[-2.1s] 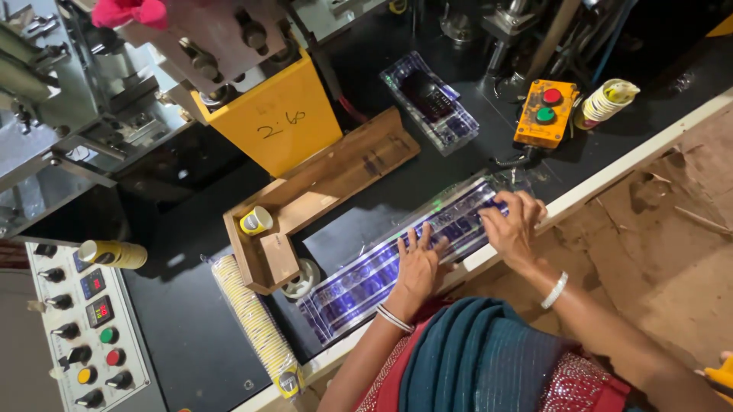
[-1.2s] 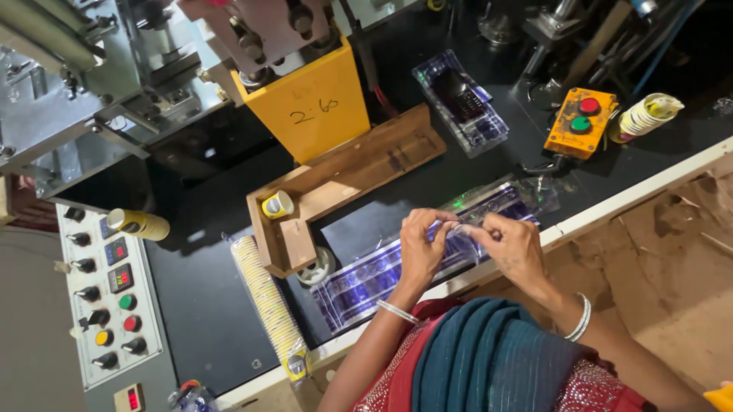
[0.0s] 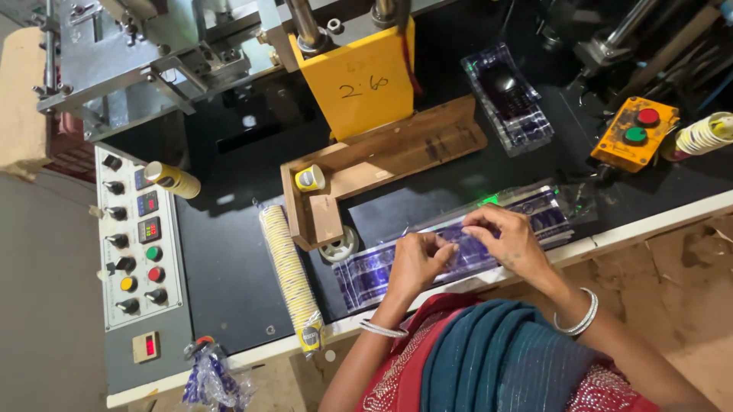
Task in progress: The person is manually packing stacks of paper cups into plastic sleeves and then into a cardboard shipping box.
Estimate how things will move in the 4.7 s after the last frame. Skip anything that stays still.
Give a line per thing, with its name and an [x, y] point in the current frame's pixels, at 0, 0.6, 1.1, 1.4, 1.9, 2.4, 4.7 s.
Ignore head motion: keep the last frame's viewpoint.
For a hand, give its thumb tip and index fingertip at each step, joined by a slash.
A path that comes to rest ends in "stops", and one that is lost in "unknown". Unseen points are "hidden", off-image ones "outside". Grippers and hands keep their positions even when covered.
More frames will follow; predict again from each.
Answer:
clear plastic sleeve with purple print: [456, 246] [464, 246] [469, 243] [471, 242] [475, 241] [461, 245] [408, 256]
left hand: [454, 245]/[448, 252] [462, 235]/[462, 247] [465, 225]/[466, 247] [466, 228]/[463, 248] [474, 230]/[465, 231] [449, 233]/[449, 231] [372, 235]/[368, 231]
right hand: [466, 230]/[467, 221] [489, 234]/[484, 238] [486, 243]/[485, 246] [492, 241]/[492, 245] [490, 226]/[491, 213] [470, 218]/[469, 210] [446, 224]/[407, 164]

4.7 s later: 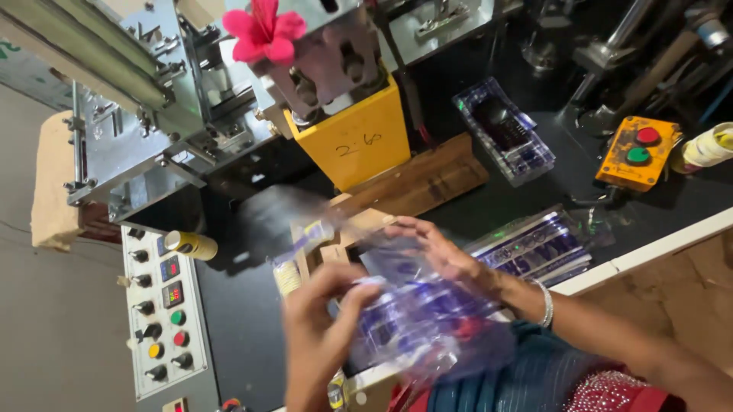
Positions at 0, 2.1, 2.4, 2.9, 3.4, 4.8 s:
clear plastic sleeve with purple print: [407, 303] hidden [395, 298] [373, 299] [410, 271] [367, 284]
long stack of yellow paper cups: hidden hidden [404, 94] [303, 166] stops
right hand: [440, 271]/[402, 216] [540, 39]/outside [435, 180]/[436, 150] [406, 202]/[413, 183] [444, 183]/[441, 171] [433, 179]/[437, 164]

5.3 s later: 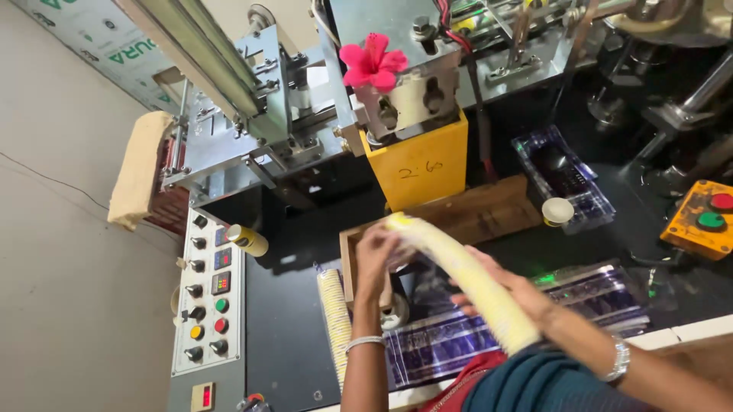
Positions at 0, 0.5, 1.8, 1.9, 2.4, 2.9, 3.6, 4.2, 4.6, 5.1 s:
clear plastic sleeve with purple print: [426, 280] [415, 273] [466, 254] [477, 284] [483, 292] [484, 296] [448, 311] [492, 332] [333, 114] [392, 267]
long stack of yellow paper cups: [470, 275] [446, 313] [457, 288] [462, 333] [431, 357] [416, 361] outside outside [195, 184] [201, 392]
left hand: [392, 236]/[391, 236] [388, 220]/[390, 205] [577, 313]/[559, 311] [520, 270]/[507, 267] [446, 254]/[445, 251] [419, 253]/[428, 252] [411, 399]/[424, 386] [427, 370]/[431, 365] [370, 251]/[381, 262] [396, 266]/[401, 253]
right hand: [481, 252]/[456, 256] [442, 235]/[413, 237] [531, 318]/[498, 282] [536, 307]/[505, 272] [546, 244]/[519, 244] [573, 267]/[530, 246] [451, 278]/[448, 263] [467, 298]/[474, 291] [410, 183]/[416, 185] [414, 254]/[404, 255]

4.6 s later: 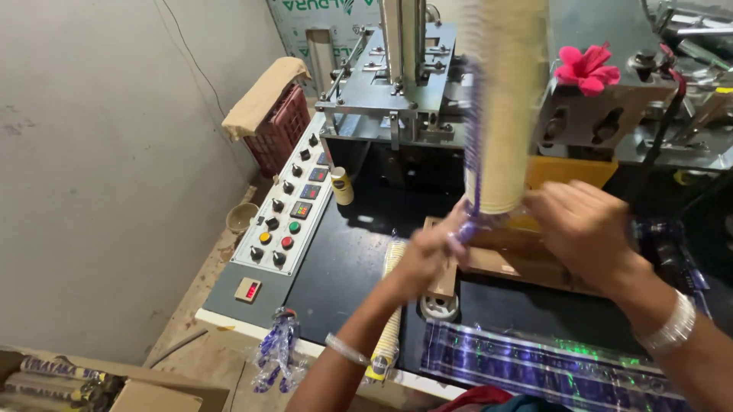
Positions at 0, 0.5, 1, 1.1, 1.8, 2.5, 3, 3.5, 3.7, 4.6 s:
clear plastic sleeve with purple print: [500, 114] [494, 273] [485, 289] [496, 279] [496, 341] [368, 279] [356, 277] [345, 285] [348, 285] outside
long stack of yellow paper cups: [504, 109] [490, 286] [484, 294] [498, 281] [495, 345] [368, 279] [356, 277] [345, 285] [348, 285] outside
wrapped stack of yellow paper cups: [388, 315] [388, 315] [388, 315] [388, 315] [388, 315] [388, 315] [390, 297] [378, 305] [382, 299] outside
yellow paper cup: [654, 293] [654, 293] [654, 293] [654, 293] [654, 293] [654, 293] [600, 260] [422, 254] [428, 251] hidden
left hand: [477, 250]/[473, 266] [500, 274]/[507, 265] [499, 275]/[496, 266] [501, 272]/[489, 261] [469, 321]/[489, 291] [380, 307]/[347, 270] [390, 321]/[358, 281] [380, 338]/[342, 299] [386, 330]/[343, 282] outside
right hand: [534, 208]/[540, 212] [521, 271]/[514, 267] [515, 277]/[520, 265] [507, 292]/[517, 265] [505, 340]/[519, 343] [535, 294]/[543, 282] [591, 274]/[595, 275] [427, 258]/[435, 258] [486, 311]/[488, 301] outside

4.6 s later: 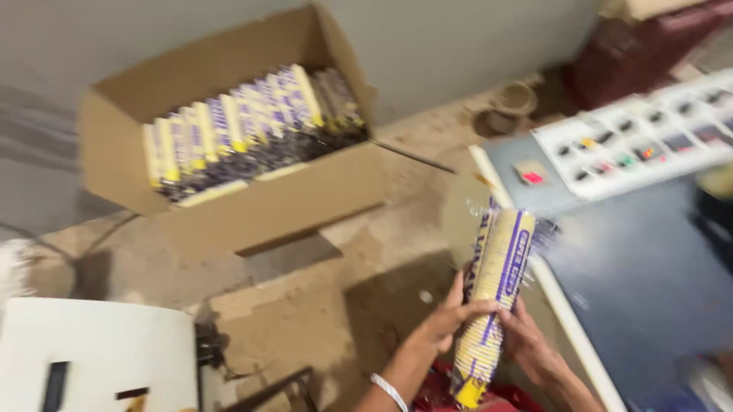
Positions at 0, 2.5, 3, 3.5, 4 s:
bundle of crumpled plastic sleeves: hidden hidden hidden outside [419, 72]
right hand: [503, 308]/[498, 279] [394, 7]/[396, 9] outside outside [381, 124]/[380, 114]

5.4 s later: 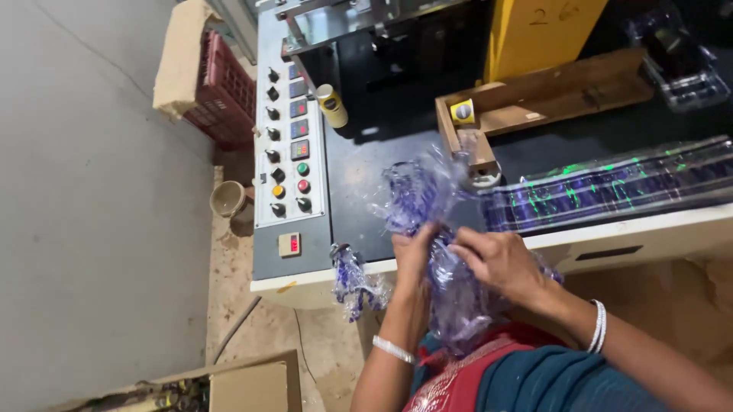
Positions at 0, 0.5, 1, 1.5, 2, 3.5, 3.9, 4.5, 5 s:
bundle of crumpled plastic sleeves: [435, 235] [377, 191] [373, 163] [411, 156] [411, 156] [411, 156] [411, 156] [411, 156] [414, 171]
crinkled clear plastic sleeve with purple print: hidden [499, 223] [555, 158] [613, 115] [596, 84] [664, 44] [597, 144] [366, 155] [342, 140]
left hand: [440, 223]/[431, 218] [383, 165]/[340, 160] [382, 155]/[369, 100] [507, 113]/[503, 121] [474, 113]/[479, 115] [578, 109]/[560, 106] [519, 167]/[514, 162] [332, 235]/[328, 238] [383, 182]/[384, 184]
right hand: [456, 249]/[459, 243] [538, 242]/[541, 251] [600, 165]/[598, 175] [616, 130]/[594, 145] [582, 153]/[576, 139] [692, 71]/[707, 39] [657, 121]/[658, 123] [447, 149]/[441, 145] [435, 171]/[429, 156]

